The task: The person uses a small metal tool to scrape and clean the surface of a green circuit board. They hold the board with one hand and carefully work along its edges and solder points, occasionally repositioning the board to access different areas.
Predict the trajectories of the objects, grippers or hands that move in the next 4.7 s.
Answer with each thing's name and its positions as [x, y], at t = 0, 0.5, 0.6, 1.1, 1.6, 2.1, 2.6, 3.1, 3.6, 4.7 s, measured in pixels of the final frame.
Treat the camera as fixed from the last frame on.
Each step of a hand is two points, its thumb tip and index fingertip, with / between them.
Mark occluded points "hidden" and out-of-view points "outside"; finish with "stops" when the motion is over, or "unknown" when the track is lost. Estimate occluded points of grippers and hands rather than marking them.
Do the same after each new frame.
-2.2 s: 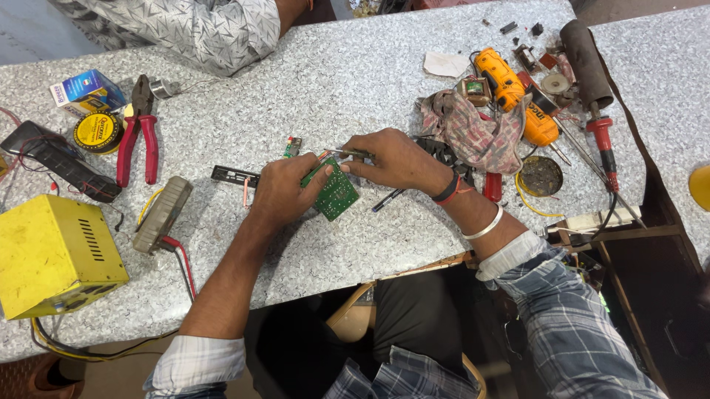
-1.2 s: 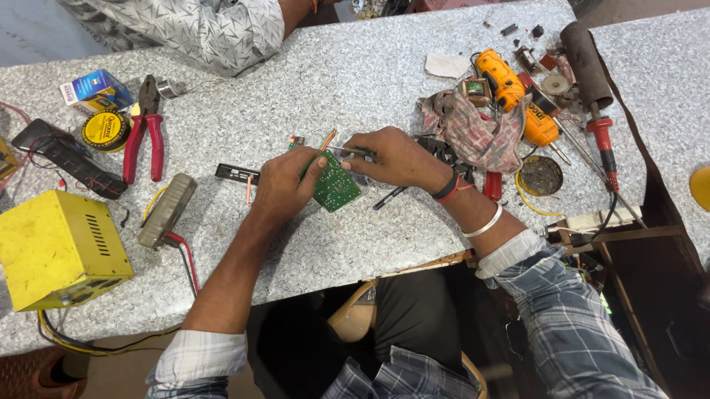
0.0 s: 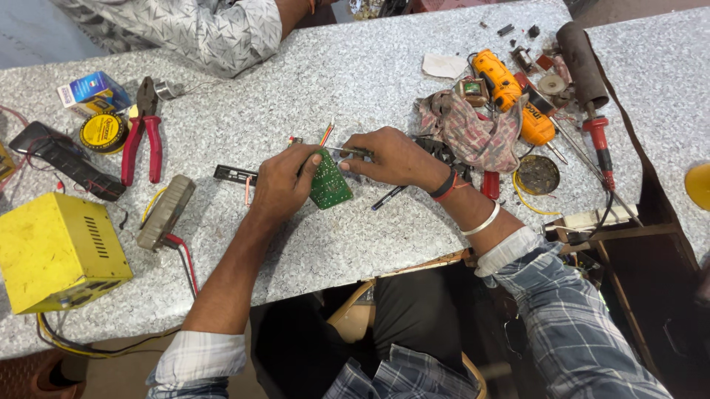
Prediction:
green circuit board: [326, 181] [330, 181] [330, 180] [331, 176] [331, 172] [349, 160] [346, 144] [351, 142] [354, 146] [360, 165]
clear-handled tester screwdriver: [351, 151] [353, 154] [353, 154] [370, 115] [395, 123] [403, 128] [413, 119] [411, 123] stops
left hand: [318, 155]/[319, 150] [320, 157]/[322, 147] [323, 158]/[324, 147] [327, 153]/[322, 148] [335, 147]/[326, 137] [339, 122]/[334, 126] [314, 120]/[318, 113] [349, 123]/[335, 125] [352, 129]/[338, 130] [356, 146]/[345, 152]
right hand: [343, 169]/[346, 157] [346, 176]/[341, 155] [347, 175]/[340, 153] [368, 121]/[359, 104] [382, 108]/[359, 141] [372, 140]/[368, 136] [383, 125]/[379, 123] [378, 130]/[375, 126] [376, 128]/[372, 128] [381, 136]/[374, 141]

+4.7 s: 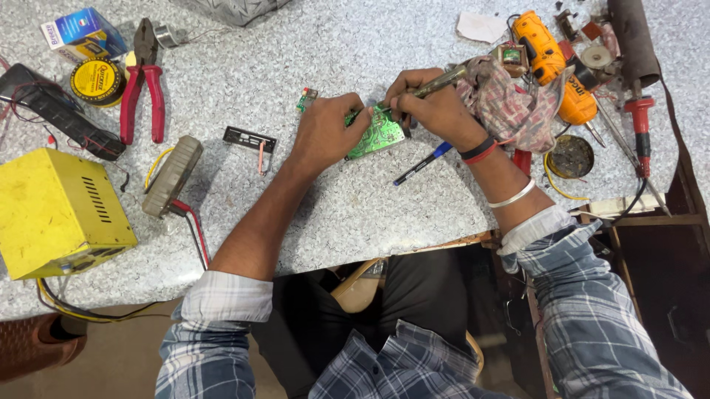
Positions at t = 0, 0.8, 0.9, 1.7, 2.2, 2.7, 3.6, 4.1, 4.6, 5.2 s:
green circuit board: [373, 132] [371, 143] [372, 144] [362, 143] [355, 92] [372, 93] [369, 102] [368, 104] [371, 97] [367, 93]
clear-handled tester screwdriver: [428, 88] [424, 93] [425, 92] [419, 95] [423, 79] [413, 85] [413, 97] [415, 97] [433, 86] [432, 89]
left hand: [370, 111]/[358, 116] [371, 122]/[363, 125] [370, 120]/[364, 123] [364, 117]/[357, 121] [346, 83]/[342, 81] [367, 94]/[362, 91] [361, 92]/[353, 97] [361, 94]/[356, 100] [360, 84]/[362, 85] [349, 76]/[358, 90]
right hand: [398, 101]/[390, 106] [396, 113]/[386, 118] [396, 113]/[387, 119] [388, 112]/[380, 116] [393, 72]/[383, 70] [380, 89]/[380, 73] [379, 97]/[389, 99] [377, 97]/[388, 99] [390, 79]/[389, 70] [390, 86]/[388, 75]

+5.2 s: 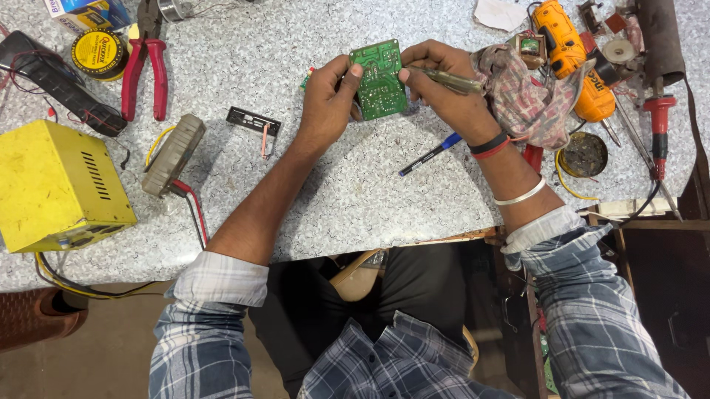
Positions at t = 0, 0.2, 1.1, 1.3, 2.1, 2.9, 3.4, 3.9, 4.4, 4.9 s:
green circuit board: [378, 80] [379, 80] [366, 92] [371, 88] [371, 87] [366, 87] [358, 87] [359, 89] [355, 96] [348, 102]
clear-handled tester screwdriver: [446, 79] [446, 78] [436, 90] [425, 88] [422, 91] [419, 90] [416, 92] [417, 92] [403, 104] [388, 118]
left hand: [361, 61]/[369, 76] [362, 62]/[371, 75] [382, 86]/[364, 77] [377, 95]/[365, 86] [379, 91]/[364, 79] [377, 89]/[359, 75] [369, 90]/[365, 79] [371, 87]/[365, 94] [371, 88]/[364, 97] [371, 105]/[361, 104]
right hand: [402, 73]/[401, 62] [403, 74]/[402, 64] [393, 93]/[392, 82] [391, 95]/[391, 69] [387, 89]/[389, 84] [386, 89]/[383, 82] [384, 92]/[383, 84] [385, 93]/[383, 85] [373, 114]/[384, 118] [363, 128]/[373, 126]

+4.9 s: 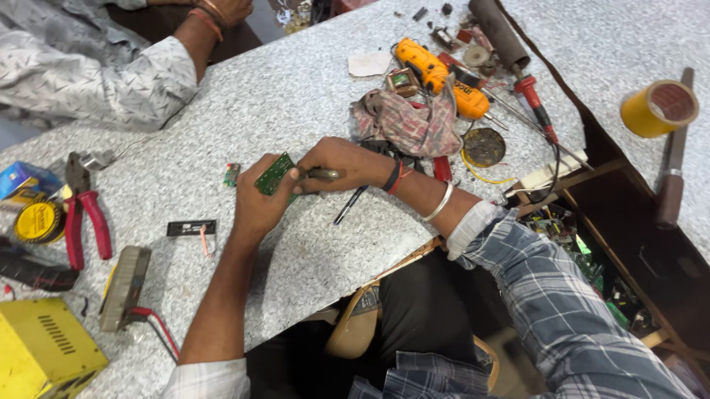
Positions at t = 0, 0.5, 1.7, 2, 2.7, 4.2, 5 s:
green circuit board: [276, 175] [277, 188] [277, 189] [271, 190] [268, 194] [282, 183] [281, 182]
clear-handled tester screwdriver: [318, 174] [318, 173] [314, 174] [310, 176] [304, 180] [323, 173] [322, 171]
left hand: [296, 170]/[290, 172] [290, 177]/[289, 187] [288, 177]/[287, 183] [284, 179]/[282, 183] [281, 180]/[278, 187] [295, 175]/[290, 182] [295, 173]/[291, 183]

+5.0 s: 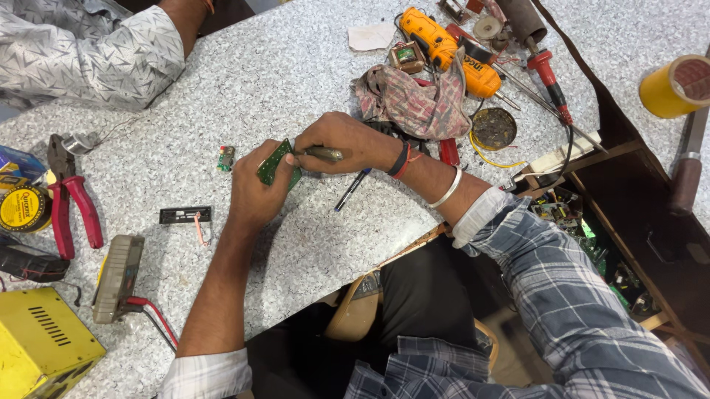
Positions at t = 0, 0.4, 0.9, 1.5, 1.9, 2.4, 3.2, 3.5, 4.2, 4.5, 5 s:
left hand: [290, 154]/[286, 164] [291, 152]/[286, 159] [292, 151]/[290, 157] [294, 150]/[290, 153] stops

